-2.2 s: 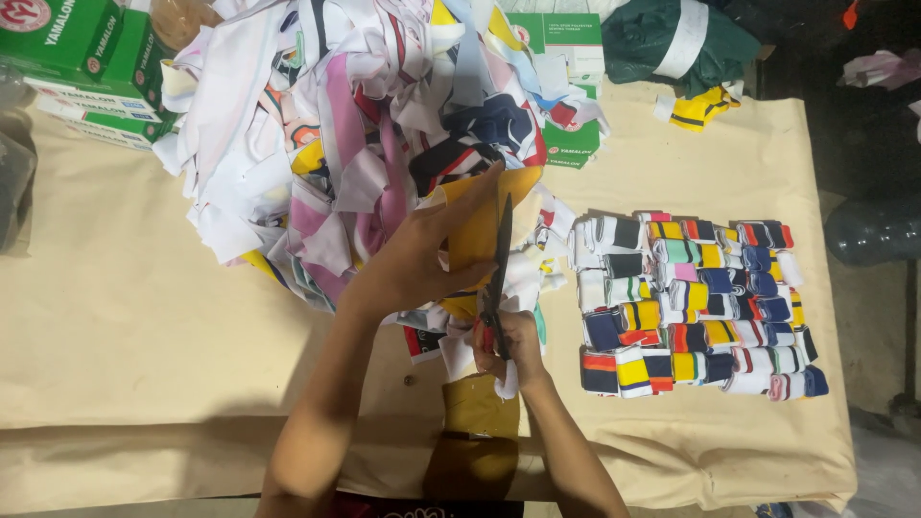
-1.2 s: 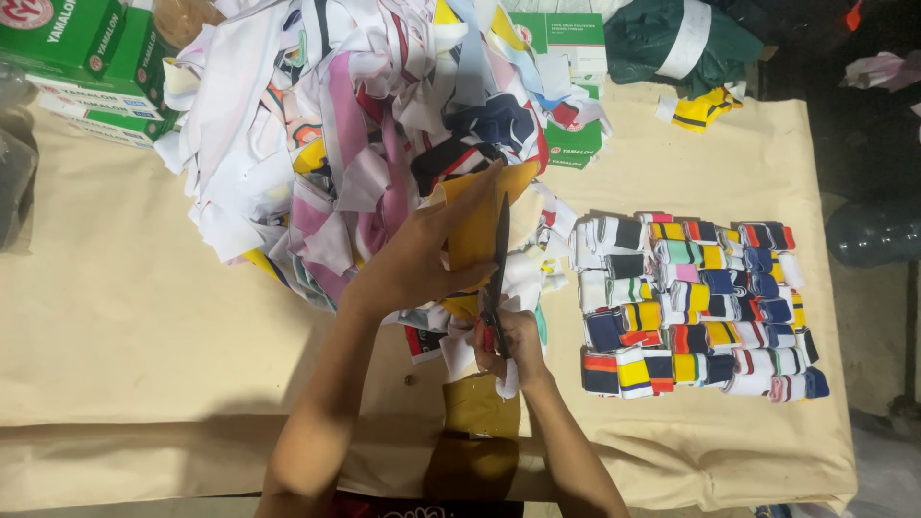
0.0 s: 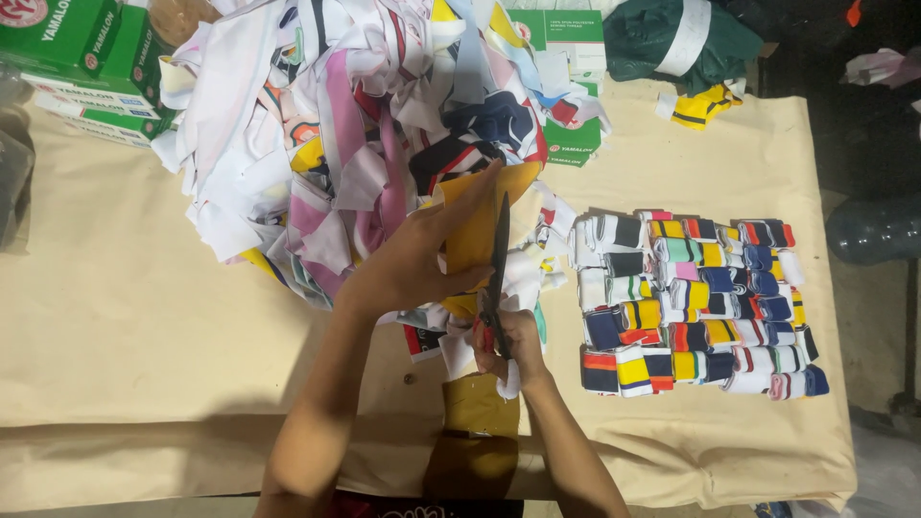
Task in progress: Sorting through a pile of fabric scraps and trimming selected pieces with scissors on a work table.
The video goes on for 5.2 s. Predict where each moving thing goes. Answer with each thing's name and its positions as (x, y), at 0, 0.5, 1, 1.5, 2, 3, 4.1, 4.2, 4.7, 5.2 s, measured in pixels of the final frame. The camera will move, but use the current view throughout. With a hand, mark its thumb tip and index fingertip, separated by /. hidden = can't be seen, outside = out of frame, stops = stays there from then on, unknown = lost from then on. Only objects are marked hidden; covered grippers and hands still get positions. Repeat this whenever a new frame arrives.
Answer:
left hand: (482, 278)/(496, 176) (487, 280)/(504, 172) (480, 282)/(499, 183) (479, 252)/(488, 175) (479, 261)/(490, 180) (486, 269)/(497, 183) (487, 274)/(504, 180) (488, 273)/(504, 177) (482, 280)/(503, 186) (477, 281)/(499, 186)

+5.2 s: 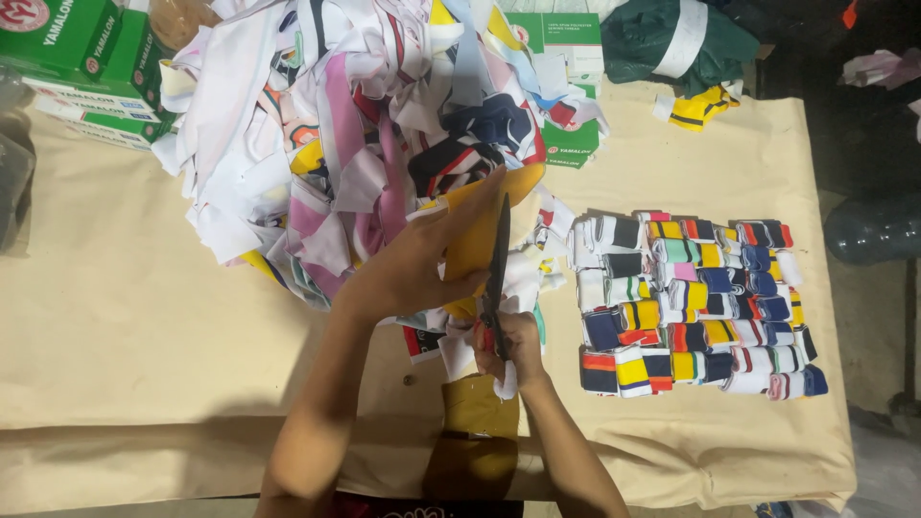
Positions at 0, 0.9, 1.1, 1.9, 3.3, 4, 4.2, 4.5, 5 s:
left hand: (478, 282)/(499, 188) (476, 257)/(487, 176) (476, 262)/(486, 170) (481, 278)/(491, 183) (490, 282)/(506, 177) (490, 285)/(507, 178) (483, 287)/(504, 190) (487, 282)/(506, 179) (481, 265)/(494, 185)

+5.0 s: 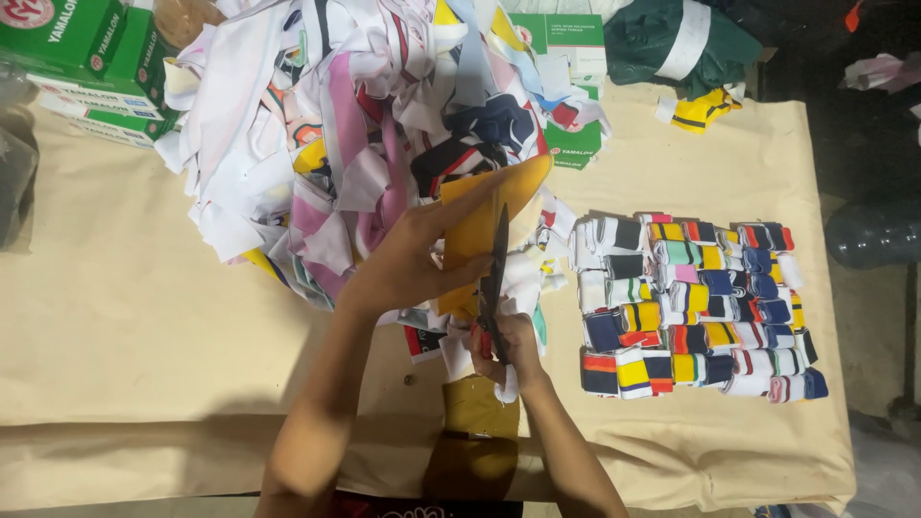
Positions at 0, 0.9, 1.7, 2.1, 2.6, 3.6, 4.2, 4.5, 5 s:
left hand: (483, 264)/(497, 184) (489, 282)/(502, 186) (484, 283)/(501, 186) (494, 276)/(505, 174) (489, 264)/(498, 166) (490, 271)/(502, 179) (486, 273)/(498, 184) (486, 276)/(500, 177) (492, 286)/(506, 170)
right hand: (467, 349)/(480, 353) (473, 379)/(478, 358) (462, 349)/(485, 354) (459, 354)/(483, 356) (469, 348)/(482, 354) (451, 368)/(481, 359) (462, 354)/(483, 354) (461, 356)/(481, 354) (451, 352)/(477, 357)

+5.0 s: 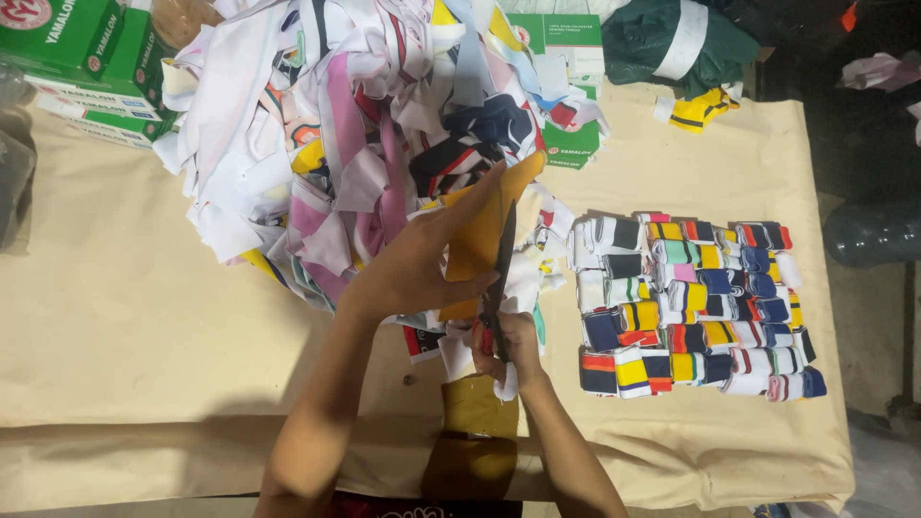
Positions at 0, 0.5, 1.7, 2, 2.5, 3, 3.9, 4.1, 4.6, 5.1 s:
left hand: (493, 285)/(506, 168) (483, 251)/(500, 174) (479, 270)/(491, 171) (478, 275)/(491, 179) (481, 271)/(495, 180) (485, 277)/(500, 178) (480, 278)/(495, 184) stops
right hand: (451, 351)/(478, 356) (461, 355)/(479, 354) (485, 318)/(487, 328) (457, 361)/(475, 357) (457, 363)/(474, 355) (459, 361)/(478, 358) (469, 352)/(480, 357) (469, 344)/(481, 356) (458, 360)/(477, 358) (457, 365)/(477, 364)

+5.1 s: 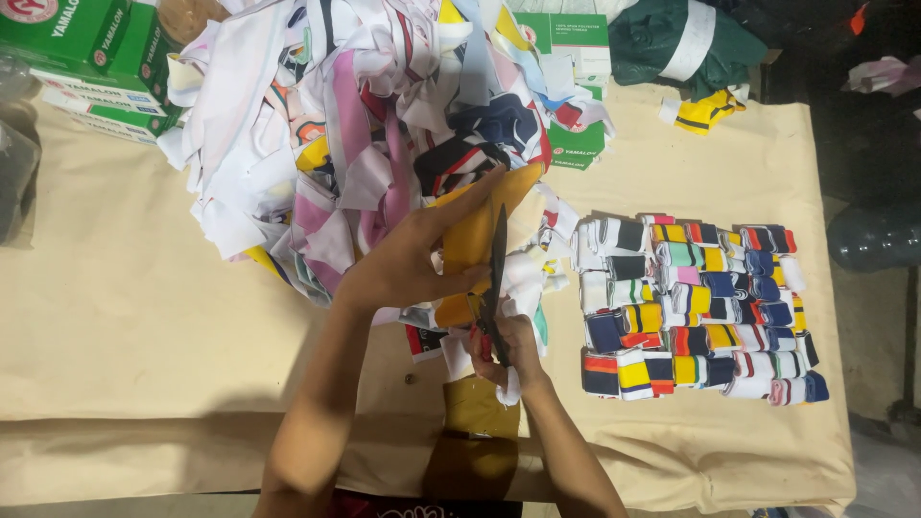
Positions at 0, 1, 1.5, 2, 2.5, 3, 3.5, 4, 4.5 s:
left hand: (481, 281)/(499, 177) (475, 257)/(489, 179) (477, 266)/(492, 182) (476, 270)/(493, 186) (479, 261)/(491, 176) (475, 269)/(490, 182) (482, 276)/(499, 157) stops
right hand: (459, 364)/(479, 363) (471, 358)/(479, 362) (474, 352)/(481, 356) (474, 349)/(481, 353) (460, 355)/(482, 356) (461, 360)/(478, 357) (460, 353)/(479, 352) (475, 345)/(481, 355) (468, 352)/(483, 349)

